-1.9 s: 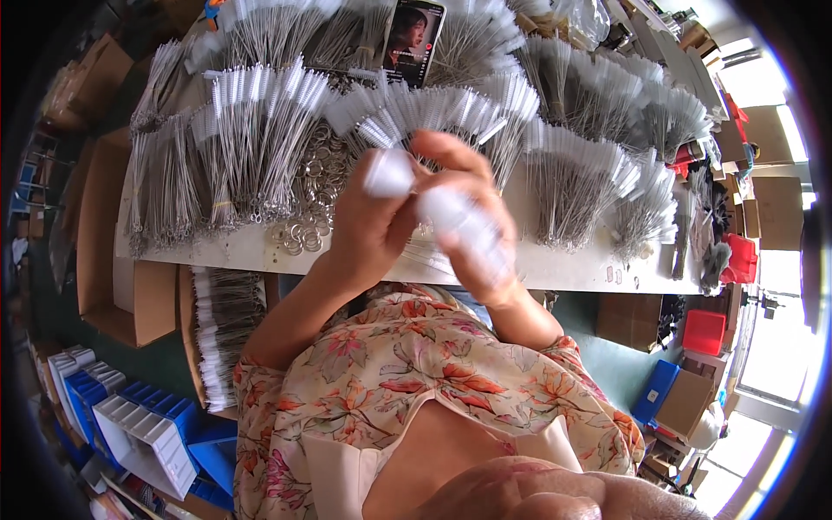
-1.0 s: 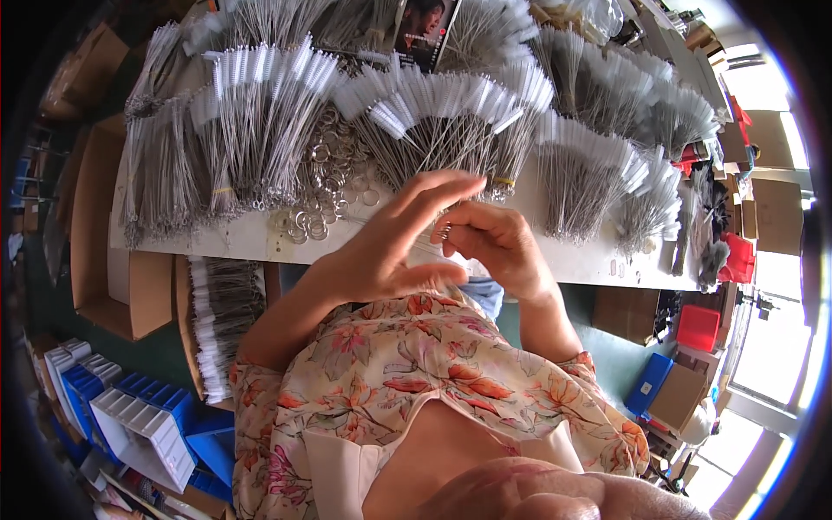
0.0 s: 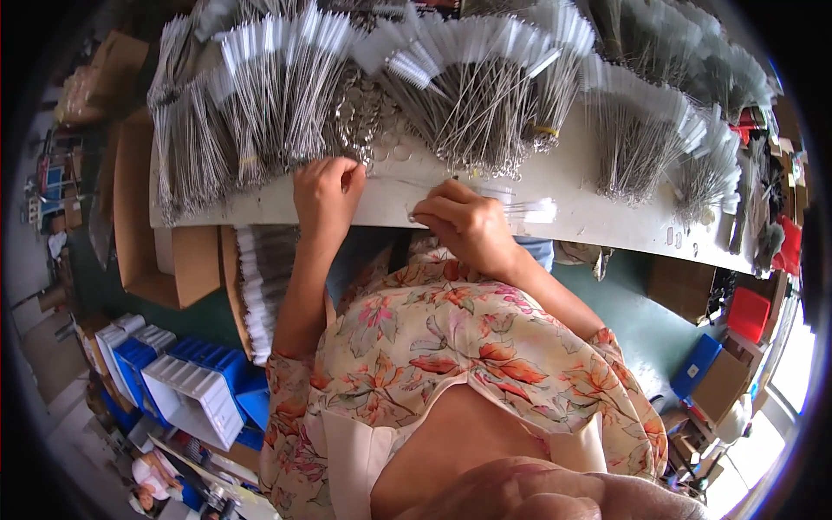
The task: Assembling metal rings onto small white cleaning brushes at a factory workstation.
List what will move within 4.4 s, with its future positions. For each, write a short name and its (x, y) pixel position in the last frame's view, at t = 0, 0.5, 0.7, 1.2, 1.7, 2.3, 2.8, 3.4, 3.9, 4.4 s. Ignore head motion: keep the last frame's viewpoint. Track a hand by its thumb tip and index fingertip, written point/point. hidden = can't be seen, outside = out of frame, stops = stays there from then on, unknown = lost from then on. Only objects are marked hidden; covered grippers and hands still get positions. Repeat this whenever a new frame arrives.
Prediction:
bunch of white wire brushes: (501, 214) (473, 207) (465, 208) (438, 184) (412, 196) (394, 192) (383, 210) (433, 178) (297, 259) (308, 257)
white wire brushes on a metal ring: (422, 186) (427, 175) (417, 177) (429, 188) (397, 191) (390, 201) (353, 277) (418, 192) (272, 272) (296, 260)
left hand: (362, 166)/(352, 173) (373, 168)/(385, 158) (373, 173)/(390, 163) (408, 174)/(414, 143) (385, 157)/(405, 129) (356, 158)/(379, 155) (364, 153)/(383, 154) (404, 153)/(427, 146) (315, 253)/(315, 244) (314, 247)/(302, 242)
right hand: (427, 218)/(424, 214) (415, 202)/(414, 193) (419, 206)/(415, 202) (452, 165)/(441, 162) (417, 173)/(415, 165) (410, 182)/(402, 172) (402, 190)/(401, 177) (426, 195)/(444, 164) (392, 212)/(396, 223) (403, 195)/(402, 208)

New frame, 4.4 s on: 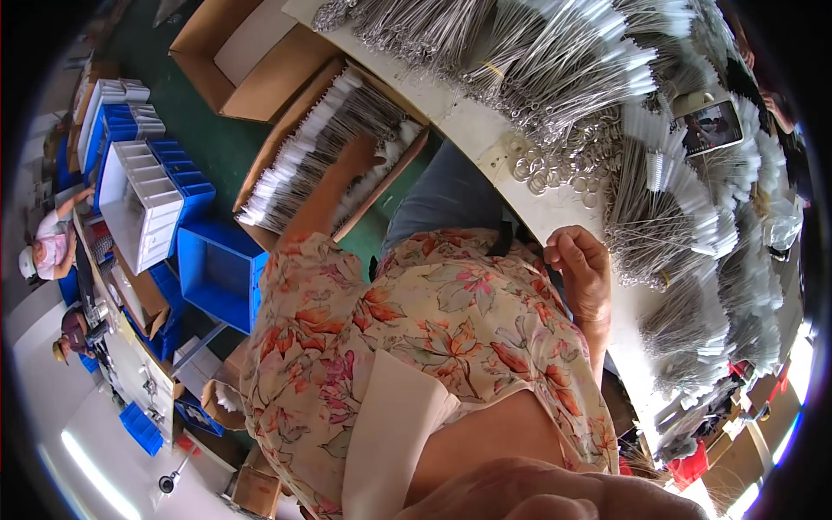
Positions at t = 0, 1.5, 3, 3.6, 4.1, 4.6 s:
bunch of white wire brushes: hidden (761, 169) (766, 281) (713, 290) (664, 352) (569, 302)
left hand: (378, 159)/(369, 145) (668, 31)/(646, 16) (660, 13)/(646, 40) (699, 279)/(720, 274) (620, 316)/(655, 315) (564, 293)/(580, 286)
right hand: (565, 236)/(550, 240) (777, 175)/(773, 178) (759, 278)/(758, 283) (709, 328)/(744, 295) (696, 326)/(684, 322) (572, 296)/(566, 293)

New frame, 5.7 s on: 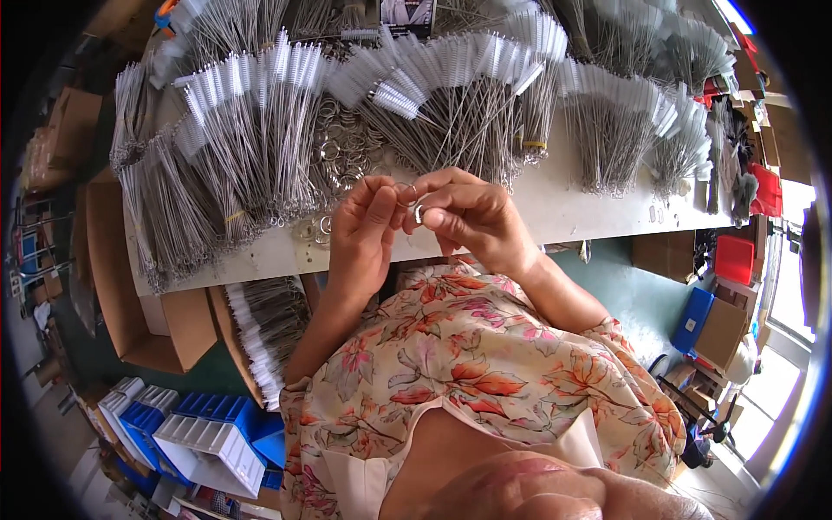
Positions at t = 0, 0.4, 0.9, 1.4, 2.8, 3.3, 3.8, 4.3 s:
bunch of white wire brushes: (462, 214) (472, 225) (481, 215) (470, 226) (461, 248) (443, 220) stops
metal split ring: (400, 195) (412, 214) (402, 219) (392, 235) (396, 241) (367, 234) hidden hidden
bunch of thin white wire brushes: hidden hidden hidden hidden hidden hidden (164, 147) (140, 196)
left hand: (387, 193)/(397, 189) (407, 214)/(413, 207) (393, 215)/(401, 199) (388, 245)/(386, 209) (384, 242)/(399, 214) (277, 115)/(260, 122) (152, 138)/(156, 137) (158, 208)/(158, 213)
right hand: (431, 216)/(418, 217) (430, 253)/(421, 244) (421, 255)/(414, 245) (415, 269)/(405, 261) (418, 243)/(407, 231) (391, 240)/(380, 233) (511, 105)/(515, 100) (670, 95)/(654, 81)

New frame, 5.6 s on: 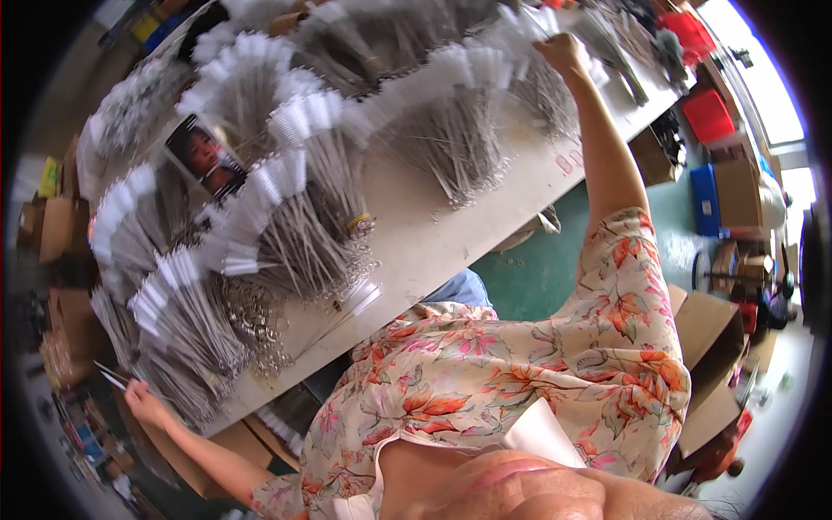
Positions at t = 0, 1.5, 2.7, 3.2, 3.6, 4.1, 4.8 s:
bunch of white wire brushes: (331, 325) (331, 325) (349, 314) (321, 333) (302, 339) (302, 345) (289, 348)
metal split ring: hidden hidden (298, 358) (282, 362) (270, 356) (262, 362) (260, 368)
bunch of thin white wire brushes: (123, 383) (318, 338) (430, 294) (366, 317) (342, 330) (272, 363) (272, 366)
left hand: (134, 381)/(133, 379) (302, 330)/(277, 327) (298, 354)/(296, 363) (275, 350)/(273, 345) (268, 360)/(263, 349) (264, 365)/(239, 353) (251, 363)/(242, 349)
right hand: (537, 45)/(548, 45) (274, 246)/(259, 259) (381, 314)/(378, 314) (315, 356)/(315, 349) (312, 348)/(310, 344) (267, 358)/(270, 354) (270, 362)/(271, 352)

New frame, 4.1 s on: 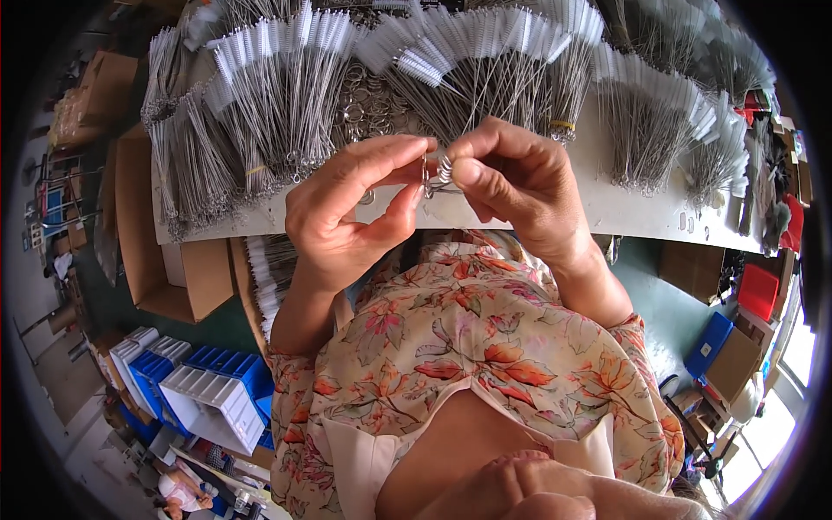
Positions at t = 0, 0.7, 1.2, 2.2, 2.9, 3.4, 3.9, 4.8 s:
bunch of white wire brushes: (442, 190) (415, 185) (407, 197) (356, 217) (300, 269) (306, 262) hidden hidden
metal split ring: (426, 172) (409, 177) (406, 182) (335, 190) hidden hidden hidden hidden
bunch of thin white wire brushes: (452, 179) (421, 185) (413, 198) (351, 225) (300, 269) (306, 262) hidden hidden
left hand: (412, 177)/(415, 138) (399, 164)/(407, 138) (391, 178)/(394, 172) (305, 174)/(329, 162) (328, 248)/(330, 248) (326, 247)/(321, 249) (191, 35)/(194, 33) (306, 12)/(305, 10)
right hand: (463, 168)/(450, 168) (431, 178)/(428, 170) (427, 188)/(421, 181) (366, 191)/(368, 172) (409, 225)/(405, 219) (410, 219)/(406, 213) (472, 165)/(464, 156) outside

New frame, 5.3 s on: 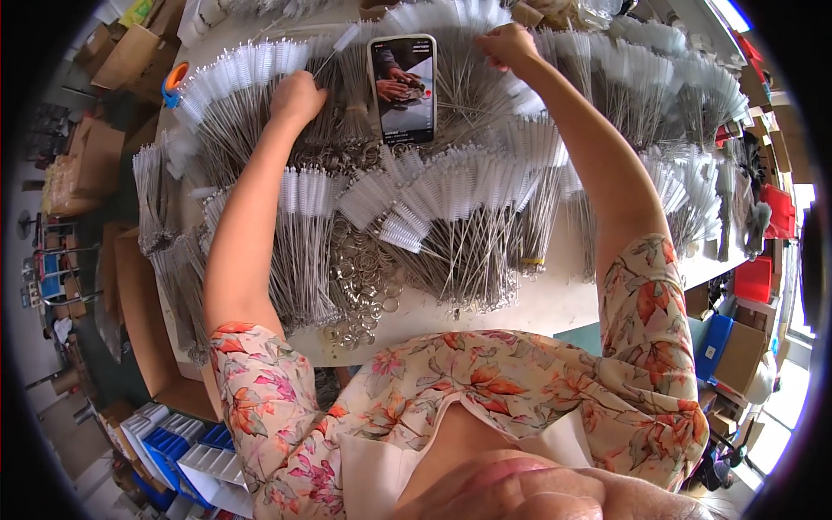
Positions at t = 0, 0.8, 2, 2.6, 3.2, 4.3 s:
bunch of white wire brushes: (328, 62) (311, 57) (196, 263) (232, 278) (488, 263) (469, 363)
left hand: (325, 90)/(311, 89) (307, 74)/(300, 72) (204, 288)/(217, 263) (245, 305)/(263, 294) (486, 285)/(494, 266) (460, 364)/(458, 357)
right hand: (474, 39)/(485, 53) (628, 47)/(631, 50) (630, 34)/(626, 37) (550, 57)/(561, 54) (481, 295)/(470, 277) (471, 351)/(468, 351)

